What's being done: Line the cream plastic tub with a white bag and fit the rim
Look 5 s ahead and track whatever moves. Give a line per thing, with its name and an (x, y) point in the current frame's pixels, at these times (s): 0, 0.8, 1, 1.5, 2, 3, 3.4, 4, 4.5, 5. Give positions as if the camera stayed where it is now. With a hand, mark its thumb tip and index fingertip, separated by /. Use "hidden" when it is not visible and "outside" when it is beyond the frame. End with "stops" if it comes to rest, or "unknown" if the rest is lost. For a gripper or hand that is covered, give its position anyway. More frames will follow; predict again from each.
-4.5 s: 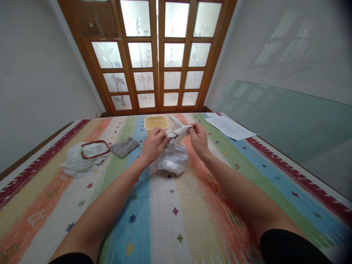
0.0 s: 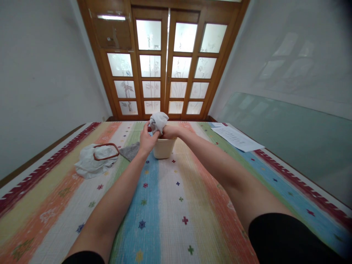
white plastic bag: (159, 122) (165, 126) (166, 126) (165, 130) (170, 136) (164, 143) (164, 141) (162, 142) (160, 138) (157, 141)
left hand: (158, 132)/(153, 123) (158, 129)/(157, 131) (151, 126)/(150, 128) (139, 118)/(147, 122) (166, 144)/(165, 140) (167, 131)/(166, 131) (163, 123)/(161, 129) (171, 125)/(168, 128) (154, 116)/(153, 119) (141, 116)/(142, 114)

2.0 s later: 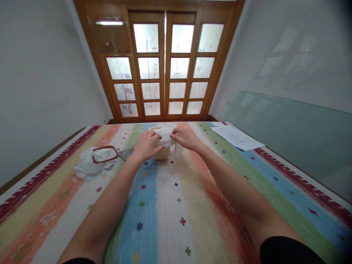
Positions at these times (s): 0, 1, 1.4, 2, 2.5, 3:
white plastic bag: (167, 137) (161, 144) (160, 142) (158, 143) (156, 139) (154, 142)
left hand: (163, 145)/(162, 141) (163, 132)/(162, 132) (159, 124)/(157, 130) (166, 126)/(164, 129) (151, 118)/(150, 120) (138, 118)/(139, 116)
right hand: (173, 135)/(173, 137) (172, 133)/(168, 133) (175, 136)/(170, 135) (169, 132)/(167, 127) (164, 156)/(163, 158) (162, 145)/(160, 142)

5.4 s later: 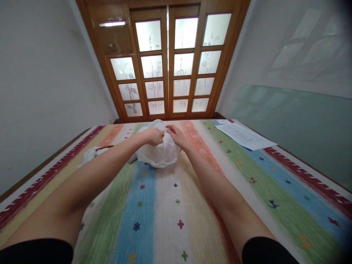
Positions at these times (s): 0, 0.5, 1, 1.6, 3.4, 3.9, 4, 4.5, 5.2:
white plastic bag: (159, 150) (161, 149) (163, 154) (162, 158) (165, 159) (165, 159) (165, 159) (158, 158) (151, 149)
cream plastic tub: (160, 147) (161, 145) (162, 149) (164, 152) (165, 156) (165, 156) (165, 156) (159, 155) (150, 147)
left hand: (164, 141)/(165, 136) (163, 148)/(167, 142) (161, 158)/(169, 153) (163, 143)/(161, 146) (169, 155)/(167, 160) (167, 140)/(168, 142) (161, 135)/(163, 132) (151, 160)/(146, 137) (155, 157)/(136, 138)
right hand: (168, 129)/(166, 128) (169, 129)/(168, 131) (171, 133)/(175, 137) (166, 132)/(166, 133) (167, 132)/(167, 137) (171, 131)/(170, 132) (173, 127)/(169, 128) (170, 163)/(172, 134) (165, 146)/(167, 132)

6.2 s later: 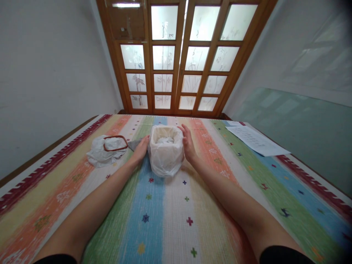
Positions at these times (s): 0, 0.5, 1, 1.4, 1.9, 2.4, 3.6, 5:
white plastic bag: (166, 151) (159, 149) (160, 149) (163, 153) (163, 153) (163, 153) (163, 153) (154, 139)
cream plastic tub: (166, 147) (162, 147) (161, 147) (162, 149) (162, 149) (162, 149) (162, 149) (158, 136)
brown plastic rim: (115, 143) (115, 143) (133, 122) (161, 132) (161, 133) (162, 134) (159, 135) (157, 124)
gray cloth: (134, 145) (134, 145) (134, 145) (134, 145) (134, 145) (134, 145) (134, 145) (112, 140)
left hand: (149, 139)/(153, 137) (127, 149)/(124, 148) (140, 131)/(141, 130) (167, 142)/(169, 138) (154, 136)/(156, 129) (156, 139)/(156, 129) (146, 133)/(149, 126) (113, 141)/(105, 135)
right hand: (183, 139)/(181, 126) (167, 153)/(175, 132) (167, 152)/(173, 134) (177, 141)/(182, 128) (170, 141)/(171, 142) (169, 143)/(172, 145) (161, 138)/(160, 133) (166, 144)/(167, 136)

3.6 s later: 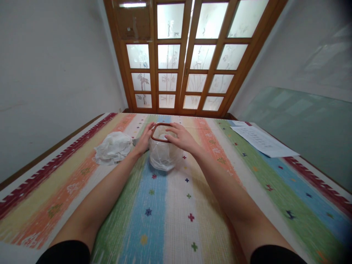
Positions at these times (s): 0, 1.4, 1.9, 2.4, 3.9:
white plastic bag: (162, 150) (158, 136) (155, 129) (145, 128) (140, 127)
cream plastic tub: (163, 147) (162, 134) (158, 129) (144, 128) (143, 129)
brown plastic rim: (163, 133) (161, 122) (158, 118) (144, 118) (143, 119)
gray cloth: (135, 142) (118, 137) (113, 135) stops
left hand: (150, 131)/(153, 124) (118, 138)/(111, 132) (136, 133)/(132, 124) (143, 136)/(131, 123) (124, 129)/(124, 132)
right hand: (165, 136)/(164, 131) (169, 142)/(170, 134) (170, 131)/(170, 129) (157, 132)/(154, 132) (158, 139)/(160, 139)

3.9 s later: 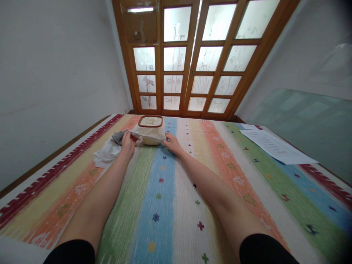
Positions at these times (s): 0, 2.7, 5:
white plastic bag: (150, 131) (148, 139) (140, 137)
cream plastic tub: (151, 132) (148, 143) (141, 140)
brown plastic rim: (151, 122) (147, 132) (140, 129)
left hand: (131, 131)/(131, 134) (140, 133)/(144, 132) unknown
right hand: (165, 141)/(167, 142) (157, 134)/(154, 134) (155, 133)/(151, 136)

